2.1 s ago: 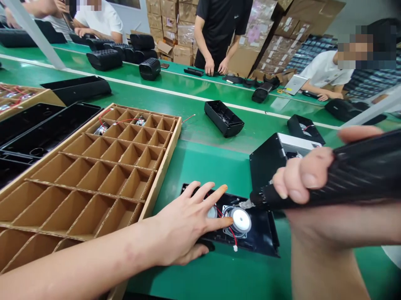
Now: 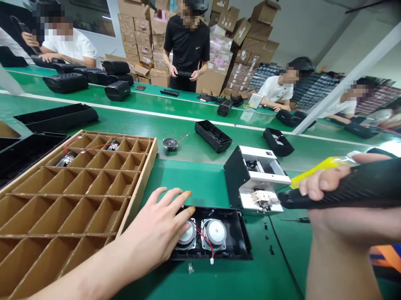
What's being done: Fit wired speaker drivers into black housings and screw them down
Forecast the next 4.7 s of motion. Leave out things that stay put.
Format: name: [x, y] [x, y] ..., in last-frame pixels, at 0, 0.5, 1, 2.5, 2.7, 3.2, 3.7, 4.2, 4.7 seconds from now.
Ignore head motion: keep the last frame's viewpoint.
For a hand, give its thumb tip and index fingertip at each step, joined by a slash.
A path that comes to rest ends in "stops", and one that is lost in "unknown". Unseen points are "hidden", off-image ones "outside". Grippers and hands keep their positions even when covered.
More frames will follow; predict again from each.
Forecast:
black electric screwdriver: hidden [370, 192] [313, 180] [219, 177] [216, 179] [210, 180] outside [376, 186] [236, 182]
left hand: [186, 222]/[194, 213] [178, 213]/[181, 215] [182, 234]/[184, 232] [174, 256]/[188, 229] [172, 254]/[188, 228] [172, 253]/[190, 227] [178, 254]/[196, 233] [161, 261]/[193, 236] [169, 276]/[193, 237]

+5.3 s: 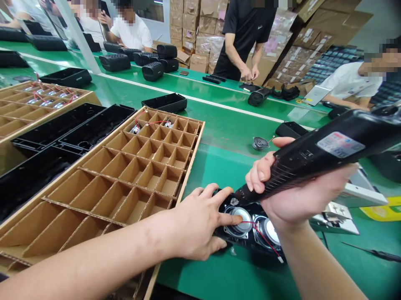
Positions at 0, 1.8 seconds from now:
black electric screwdriver: [307, 157] outside
left hand: [224, 247]/[243, 219] [208, 240]/[230, 208]

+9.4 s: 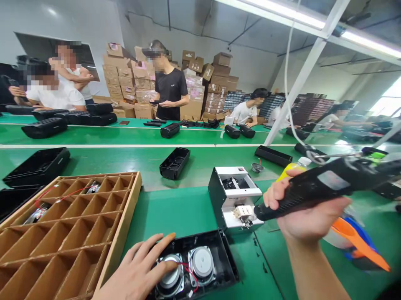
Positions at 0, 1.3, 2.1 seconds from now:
black electric screwdriver: [313, 187] [226, 244] [202, 258]
left hand: outside/[175, 267] outside/[177, 272] outside/[176, 277]
right hand: [359, 200]/[285, 174] [270, 242]/[218, 215] [238, 275]/[193, 235]

